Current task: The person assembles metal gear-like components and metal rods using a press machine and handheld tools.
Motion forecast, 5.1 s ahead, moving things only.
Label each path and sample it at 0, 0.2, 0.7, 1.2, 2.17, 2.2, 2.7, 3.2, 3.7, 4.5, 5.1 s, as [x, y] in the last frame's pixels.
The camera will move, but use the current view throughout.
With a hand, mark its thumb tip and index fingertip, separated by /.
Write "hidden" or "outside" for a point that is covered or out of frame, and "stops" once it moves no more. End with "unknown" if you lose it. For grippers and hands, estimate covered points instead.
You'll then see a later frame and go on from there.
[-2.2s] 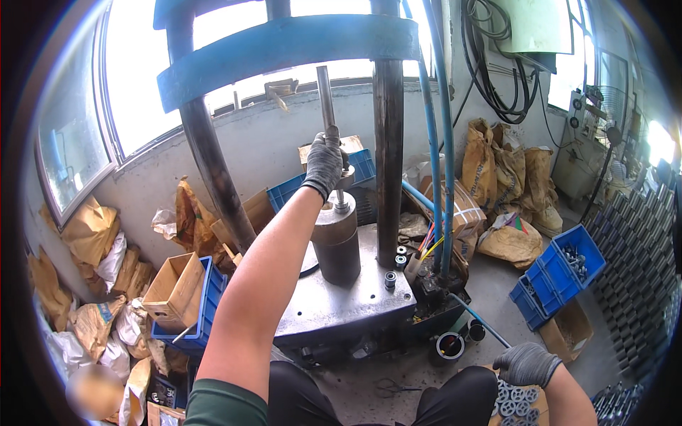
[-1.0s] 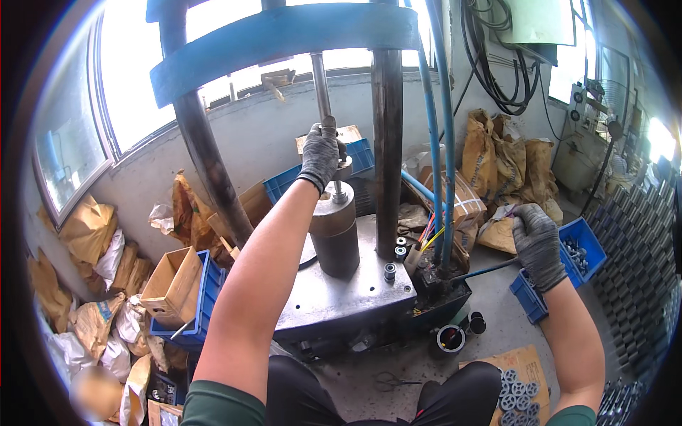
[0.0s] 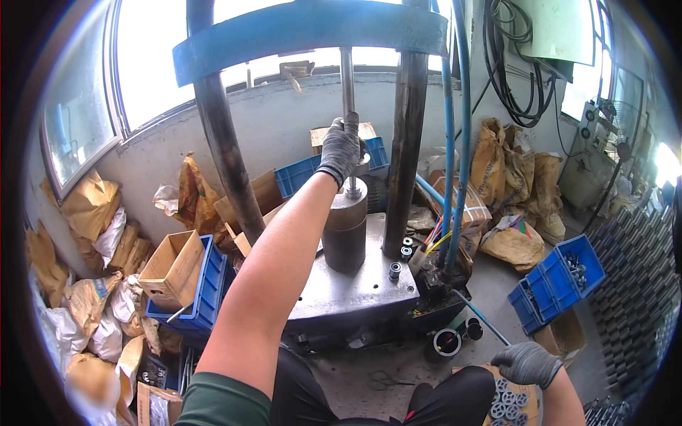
blue press lever with ball knob: [482, 317] [480, 313] [481, 316] [481, 312] [489, 285] [486, 288] [491, 307] stops
steel shaft with fitted gear: [352, 160] [352, 159] [352, 160] [351, 159] [337, 271] [342, 288] [343, 312] [383, 366] [477, 381] hidden hidden
steel sleeve tube: [347, 80] [346, 80] [347, 80] [347, 80] [251, 216] [266, 230] [318, 268] [324, 274] stops
left hand: [353, 109]/[356, 129] [353, 110]/[355, 129] [354, 110]/[356, 128] [354, 109]/[356, 130] [288, 240]/[325, 244] [289, 256]/[327, 262] [326, 281]/[338, 293] [372, 328]/[381, 342] [395, 352]/[399, 353] [386, 363]/[388, 362] [376, 366]/[377, 366]
right hand: [504, 362]/[498, 356] [504, 355]/[499, 349] [502, 367]/[496, 361] [507, 352]/[501, 346] [522, 251]/[523, 245] [521, 260]/[522, 255] [462, 348]/[466, 335] [391, 359]/[372, 361] [482, 380]/[468, 377] unknown

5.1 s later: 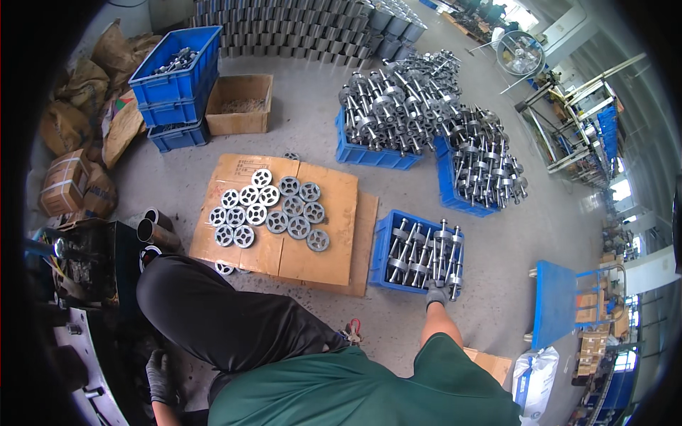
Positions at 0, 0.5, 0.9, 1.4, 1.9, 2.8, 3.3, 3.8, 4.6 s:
stepped steel shaft: hidden hidden hidden hidden hidden hidden outside hidden [85, 380]
left hand: [166, 356]/[168, 352] [163, 361]/[160, 355] [143, 354]/[138, 344] outside outside outside outside unknown
right hand: [432, 279]/[451, 283] [407, 260]/[415, 264] [331, 216]/[328, 206] [123, 321]/[119, 326] [145, 318]/[141, 310] [143, 284]/[143, 282] [132, 324]/[129, 321] [93, 360]/[86, 360] [87, 314]/[75, 315]

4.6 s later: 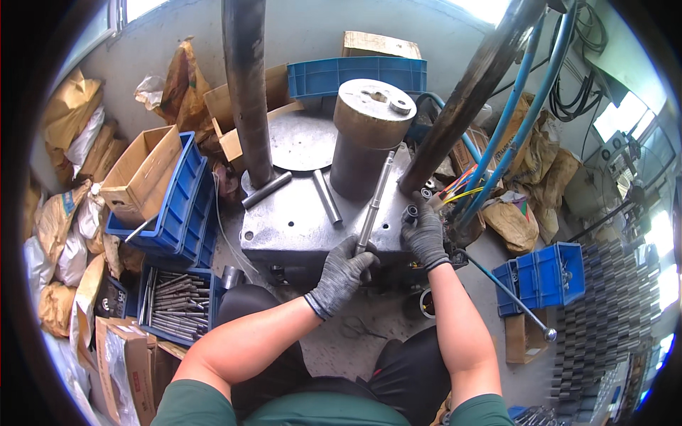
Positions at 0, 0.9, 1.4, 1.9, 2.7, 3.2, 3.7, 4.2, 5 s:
stepped steel shaft: [374, 208] [406, 221] [418, 241] [420, 246] [459, 292] [477, 425] outside outside outside
small metal bearing ring: hidden [440, 211] [463, 214] [459, 220] hidden hidden hidden hidden hidden
left hand: [371, 254]/[372, 249] [384, 253]/[386, 257] [390, 267]/[386, 261] [392, 271]/[386, 265] [391, 305]/[394, 289] [373, 324]/[384, 312] [358, 319]/[367, 308] [349, 316]/[354, 306] [351, 318]/[356, 307]
right hand: [412, 217]/[414, 198] [438, 213]/[438, 206] [466, 223]/[469, 210] [466, 225]/[469, 211] [451, 284]/[452, 285] [492, 419]/[486, 421] outside outside outside

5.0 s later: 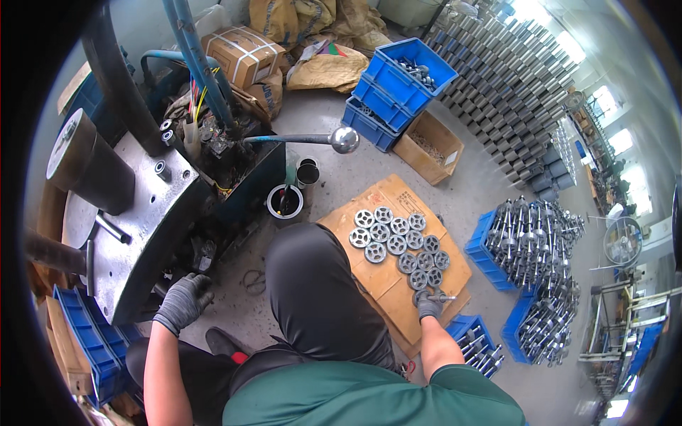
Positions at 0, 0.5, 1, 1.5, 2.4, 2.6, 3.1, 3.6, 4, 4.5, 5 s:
steel sleeve tube: [112, 228] [112, 228] [112, 228] [112, 228] [112, 228] [112, 223] [120, 221] [93, 215] hidden hidden hidden
stepped steel shaft: [437, 298] [424, 279] [403, 213] [162, 219] [176, 249] [174, 244] [163, 242] [126, 251] hidden [62, 110] [68, 102]
round metal gear wheel: [422, 298] [421, 284] [415, 241] [194, 255] [211, 284] [209, 272] [197, 257] [157, 265] [63, 181] [81, 129] [88, 121]
left hand: [210, 297]/[208, 283] [213, 292]/[212, 279] [235, 287]/[232, 270] [198, 238]/[195, 214] [211, 260]/[209, 259] [203, 250]/[205, 249] [178, 237]/[189, 239] [147, 251]/[148, 248] [50, 168]/[48, 170] [75, 111]/[73, 113] [74, 100]/[75, 107]
right hand: [425, 292]/[434, 286] [420, 285]/[424, 270] [405, 231]/[404, 223] [195, 229]/[196, 218] [232, 236]/[233, 230] [229, 237]/[230, 231] [229, 236]/[236, 232] [227, 232]/[232, 227] [225, 230]/[228, 227] [214, 239]/[215, 231] [226, 223]/[224, 204]

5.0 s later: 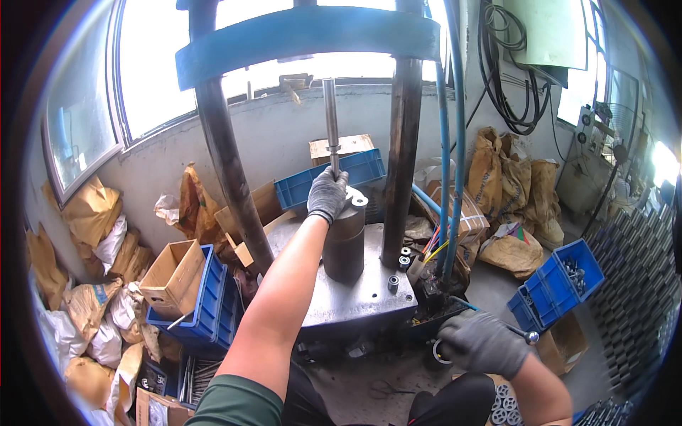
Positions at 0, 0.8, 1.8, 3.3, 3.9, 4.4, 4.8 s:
blue press lever with ball knob: [483, 314] [474, 324] [474, 325] [476, 316] [476, 323] stops
left hand: [345, 173]/[340, 177] [342, 168]/[336, 162] [340, 168]/[338, 164] [331, 160]/[339, 166] stops
right hand: [446, 350]/[448, 339] [488, 370]/[492, 368] [489, 367]/[494, 365] [512, 334]/[504, 325] [497, 365]/[493, 360] [493, 374]/[493, 370] [499, 370]/[492, 363]

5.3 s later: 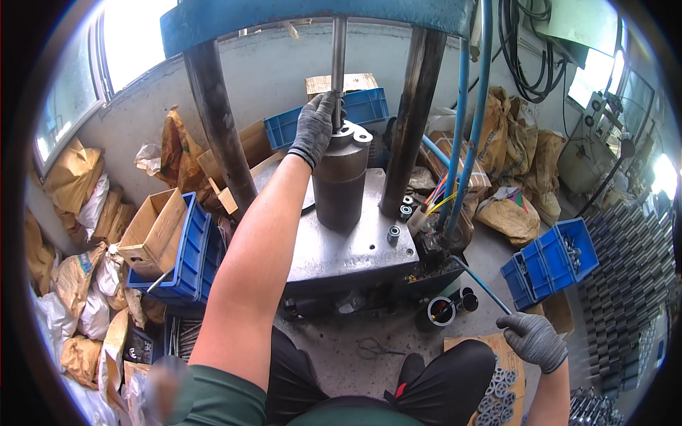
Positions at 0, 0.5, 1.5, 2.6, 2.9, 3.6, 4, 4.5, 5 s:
blue press lever with ball knob: [485, 289] [485, 291] [500, 231] [504, 249] [500, 277] [507, 286] stops
small metal bearing ring: hidden hidden hidden hidden [390, 238] [381, 277] [390, 269] [393, 243] [353, 134]
left hand: [332, 90]/[341, 99] [331, 91]/[341, 99] [331, 91]/[333, 92] [393, 237]/[392, 230] [389, 242]/[388, 232] [368, 255]/[366, 238] [333, 83]/[330, 80] [338, 90]/[342, 103] [340, 91]/[339, 105]
right hand: [507, 334]/[502, 325] [506, 338]/[499, 330] [527, 162]/[533, 168] [536, 206]/[537, 205] [523, 276]/[523, 267] [378, 291]/[384, 273] [390, 280]/[392, 267] [386, 249]/[390, 240] [354, 141]/[354, 135]

